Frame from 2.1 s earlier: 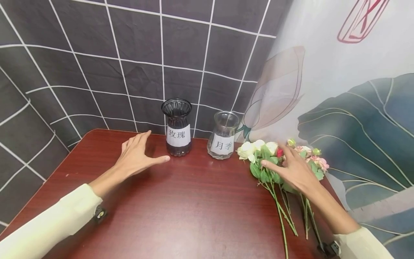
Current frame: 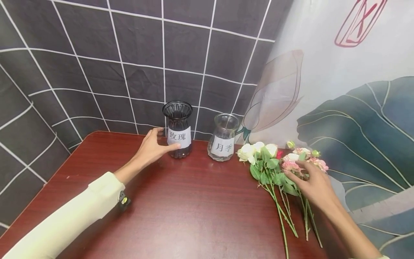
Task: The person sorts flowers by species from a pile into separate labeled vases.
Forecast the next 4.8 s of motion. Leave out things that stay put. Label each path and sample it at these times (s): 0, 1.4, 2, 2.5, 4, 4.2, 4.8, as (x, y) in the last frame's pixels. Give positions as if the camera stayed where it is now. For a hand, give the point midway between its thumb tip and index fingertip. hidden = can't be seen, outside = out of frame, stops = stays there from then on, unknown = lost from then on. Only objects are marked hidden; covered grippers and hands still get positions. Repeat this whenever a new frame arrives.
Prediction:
left hand: (172, 136) (179, 132) (177, 137) (192, 148) (210, 147) (214, 145) (220, 142)
right hand: (294, 166) (313, 184) (312, 187) (312, 186) (311, 186) stops

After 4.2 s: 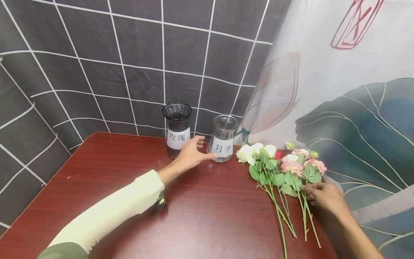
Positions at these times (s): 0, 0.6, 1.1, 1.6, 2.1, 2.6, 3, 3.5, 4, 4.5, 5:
pink two-bloom rose stem: (303, 181) (304, 181) (305, 182) (309, 181) (318, 169) (308, 145) (300, 130) (291, 109) (279, 85) (269, 72) (251, 89)
left hand: (213, 146) (219, 143) (222, 139) stops
right hand: (308, 188) (308, 190) (313, 188) (317, 184) (321, 173) (312, 152) (305, 137) (293, 113) (283, 89) (271, 76) (251, 92)

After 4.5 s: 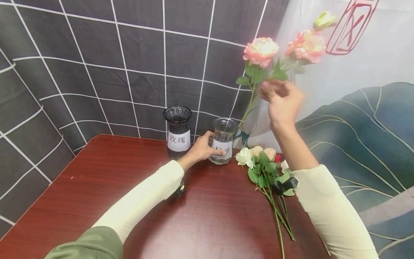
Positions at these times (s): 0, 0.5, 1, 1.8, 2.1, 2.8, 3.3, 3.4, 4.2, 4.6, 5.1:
pink two-bloom rose stem: (267, 77) (250, 93) (241, 109) (236, 122) (236, 124) stops
right hand: (268, 81) (249, 96) (241, 113) (238, 124) (241, 126) (247, 137) (255, 146) (257, 148) (272, 160) (280, 163) (290, 166)

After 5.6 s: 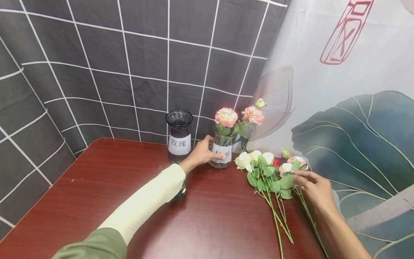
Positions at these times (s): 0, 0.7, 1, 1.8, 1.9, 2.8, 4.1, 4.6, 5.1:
pale blush two-bloom rose stem: (295, 183) (295, 183) (295, 183) (288, 182) (287, 182) (302, 166) (314, 145) (301, 131) (292, 120)
right hand: (296, 176) (306, 183) (306, 188) (303, 199) (303, 198) (311, 178) (312, 155) (302, 144) (291, 136)

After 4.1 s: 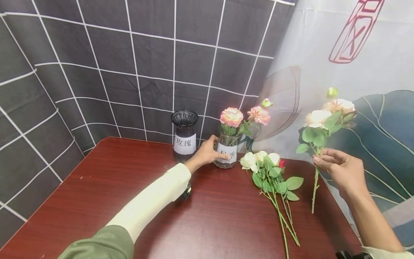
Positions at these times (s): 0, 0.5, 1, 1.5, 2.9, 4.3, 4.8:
pale blush two-bloom rose stem: (320, 143) (310, 131) (300, 120) (292, 110) (291, 84) (248, 110) (243, 118)
right hand: (320, 156) (309, 145) (298, 136) (288, 127) (274, 96) (240, 120) (236, 127)

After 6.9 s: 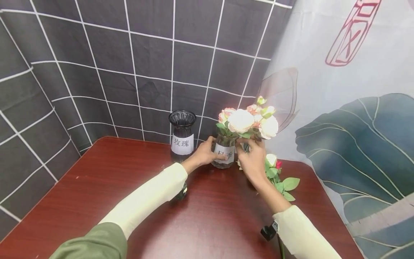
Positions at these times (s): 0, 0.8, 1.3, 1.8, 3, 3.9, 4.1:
left hand: (224, 150) (217, 153) (207, 157) (186, 151) (188, 136) stops
right hand: (240, 144) (261, 160) (273, 171) (281, 191) (275, 208) (278, 199) (280, 195)

